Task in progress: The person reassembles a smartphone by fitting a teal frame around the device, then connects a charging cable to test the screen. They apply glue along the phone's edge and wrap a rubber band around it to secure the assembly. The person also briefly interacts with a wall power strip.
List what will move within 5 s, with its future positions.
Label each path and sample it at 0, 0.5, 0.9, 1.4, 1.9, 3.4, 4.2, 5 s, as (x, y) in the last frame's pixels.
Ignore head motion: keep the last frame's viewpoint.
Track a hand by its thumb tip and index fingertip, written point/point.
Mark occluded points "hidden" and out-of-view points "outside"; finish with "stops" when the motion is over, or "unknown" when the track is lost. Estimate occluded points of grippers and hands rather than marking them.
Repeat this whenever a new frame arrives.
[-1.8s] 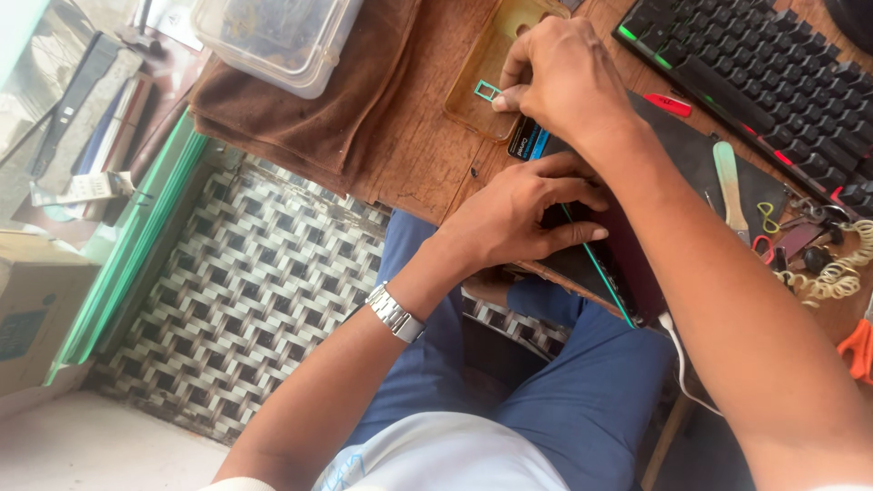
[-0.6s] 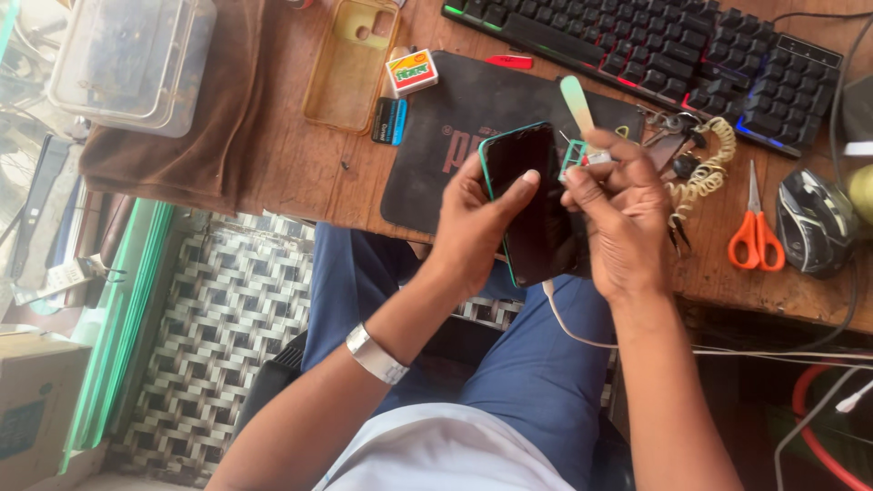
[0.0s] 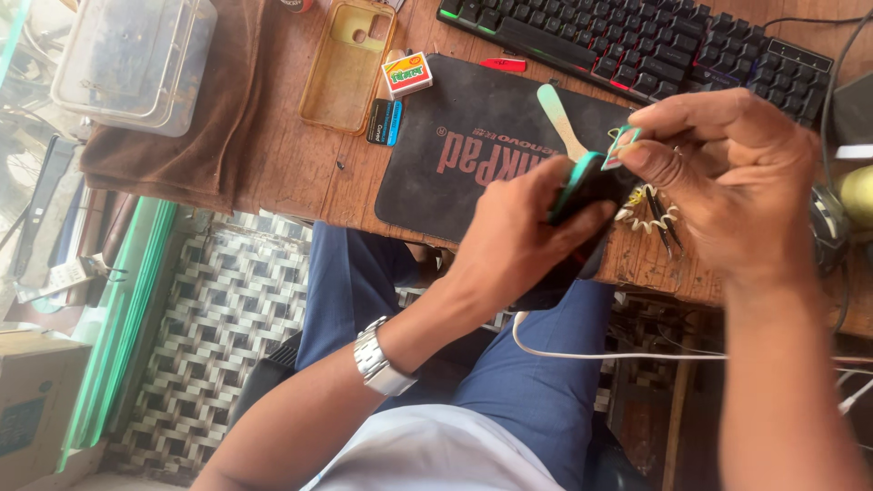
teal-edged smartphone with black screen: (573, 232) (564, 223) (551, 214) (550, 215) (549, 210) (545, 206) (576, 350) (635, 331)
small teal SIM card tray: (621, 147) (579, 153) (558, 150) (558, 149) (553, 145) hidden hidden hidden
left hand: (604, 210)/(571, 200) (607, 201)/(580, 195) (591, 190)/(565, 179) (592, 189)/(567, 161) (592, 185)/(543, 84) (594, 180)/(551, 42) (602, 344)/(594, 220) (610, 284)/(657, 184)
right hand: (630, 151)/(649, 126) (594, 159)/(583, 137) (576, 154)/(563, 132) (573, 147)/(559, 132) (568, 149)/(551, 127) (617, 144)/(569, 146) (628, 397)/(778, 305) (645, 386)/(631, 342)

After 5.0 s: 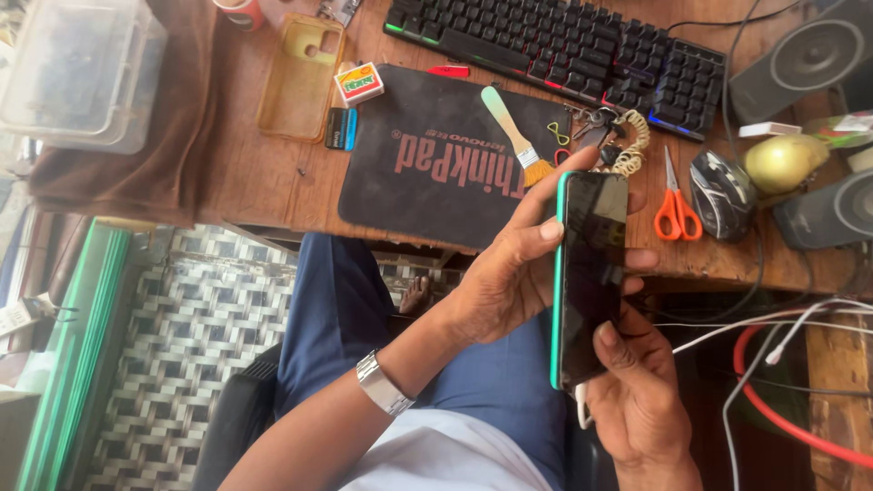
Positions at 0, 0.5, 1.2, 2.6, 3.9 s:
teal-edged smartphone with black screen: (591, 278) (612, 151) hidden hidden hidden
left hand: (561, 224)/(594, 147) (588, 81)/(607, 50) unknown
right hand: (606, 331)/(591, 297) (625, 211)/(603, 188) unknown

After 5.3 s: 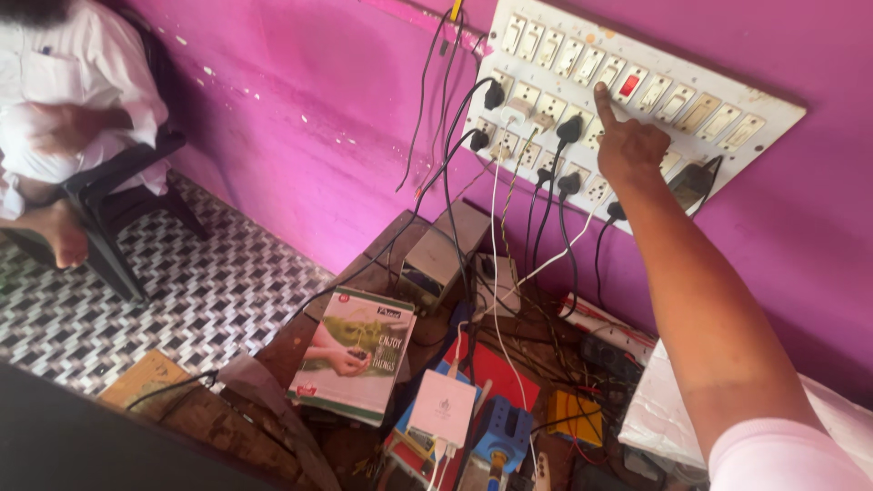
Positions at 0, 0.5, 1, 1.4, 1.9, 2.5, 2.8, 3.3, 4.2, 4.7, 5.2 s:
right hand: (592, 130)/(597, 68) (584, 169)/(596, 136) outside outside outside outside outside outside outside outside outside

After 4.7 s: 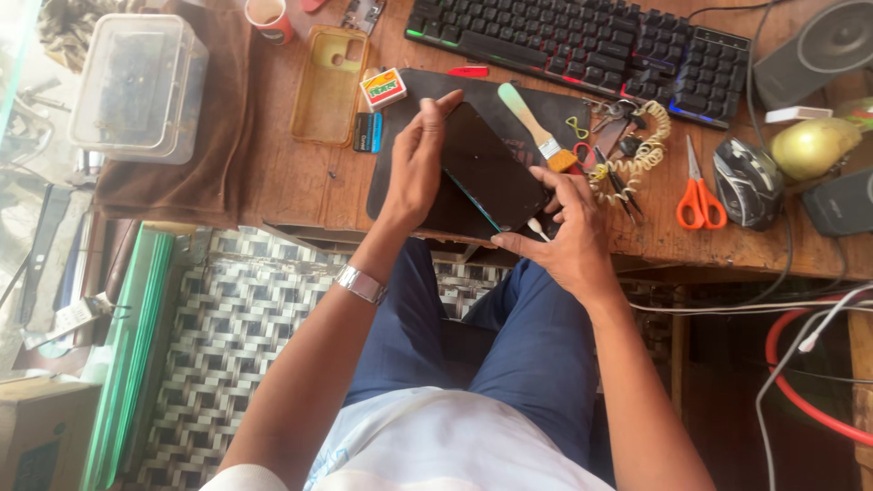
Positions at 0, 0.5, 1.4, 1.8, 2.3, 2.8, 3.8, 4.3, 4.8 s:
teal-edged smartphone with black screen: (487, 168) (492, 176) (494, 181) (494, 181) (494, 181) (507, 168) stops
left hand: (433, 103)/(460, 95) (440, 113)/(458, 110) (423, 101)/(447, 91) (420, 97)/(449, 93) (422, 89)/(449, 88) (452, 116)/(455, 79) (482, 157)/(474, 78) (495, 186)/(502, 83) (494, 183)/(505, 86)
right hand: (495, 240)/(535, 170) (505, 244)/(539, 177) (507, 252)/(577, 165) (732, 219)/(710, 121) (543, 164)/(539, 151) (512, 228)/(509, 205) (521, 215)/(511, 203) (533, 216)/(520, 203) (527, 220)/(513, 208)

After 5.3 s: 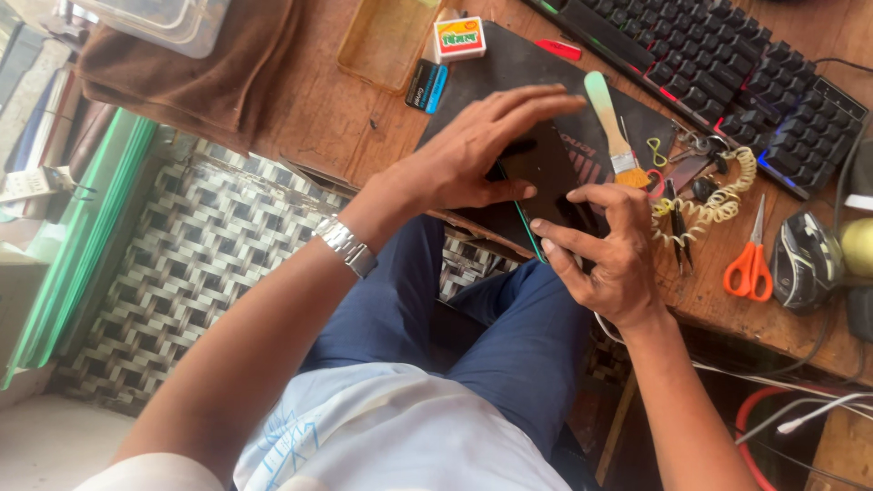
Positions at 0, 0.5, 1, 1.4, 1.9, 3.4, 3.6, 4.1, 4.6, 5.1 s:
left hand: (526, 197)/(573, 94) (531, 198)/(529, 72) (503, 160)/(531, 77) (505, 158)/(537, 87) (500, 158)/(536, 90) (485, 112)/(503, 84) stops
right hand: (548, 246)/(538, 226) (546, 245)/(537, 227) (548, 245)/(538, 225) (547, 243)/(537, 225) (544, 246)/(537, 228) (650, 212)/(635, 180) (651, 213)/(635, 183) (649, 211)/(634, 181) stops

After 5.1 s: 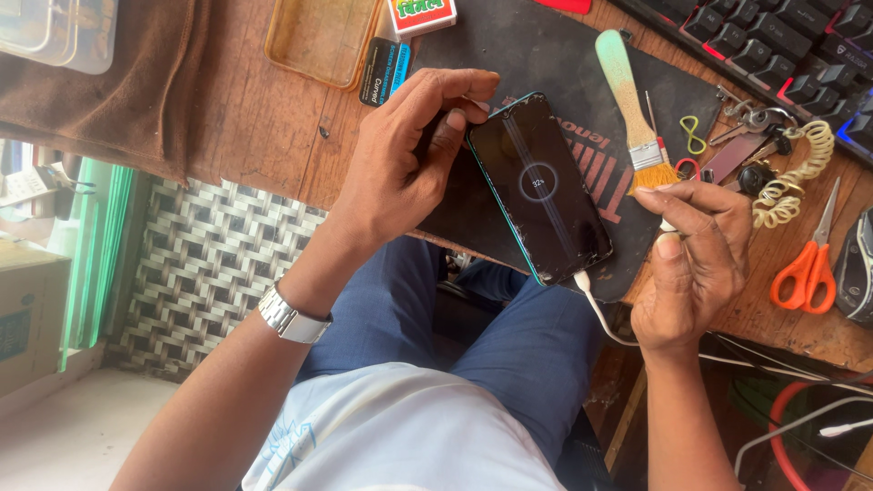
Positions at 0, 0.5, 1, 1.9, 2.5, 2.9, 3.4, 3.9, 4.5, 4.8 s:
left hand: (461, 113)/(487, 85) (458, 111)/(488, 84) (453, 113)/(474, 100) (448, 183)/(456, 183) (445, 186)/(452, 186) (448, 184)/(456, 182) (444, 181)/(455, 180) (420, 181)/(435, 182) (414, 183)/(432, 181) (420, 173)/(450, 150)
right hand: (667, 238)/(648, 190) (667, 240)/(645, 194) (660, 235)/(641, 198) (682, 244)/(667, 197) (735, 276)/(725, 230) (811, 338)/(802, 268) (740, 358)/(742, 248) (606, 358)/(651, 251) (583, 298)/(637, 262) (495, 274)/(589, 234)

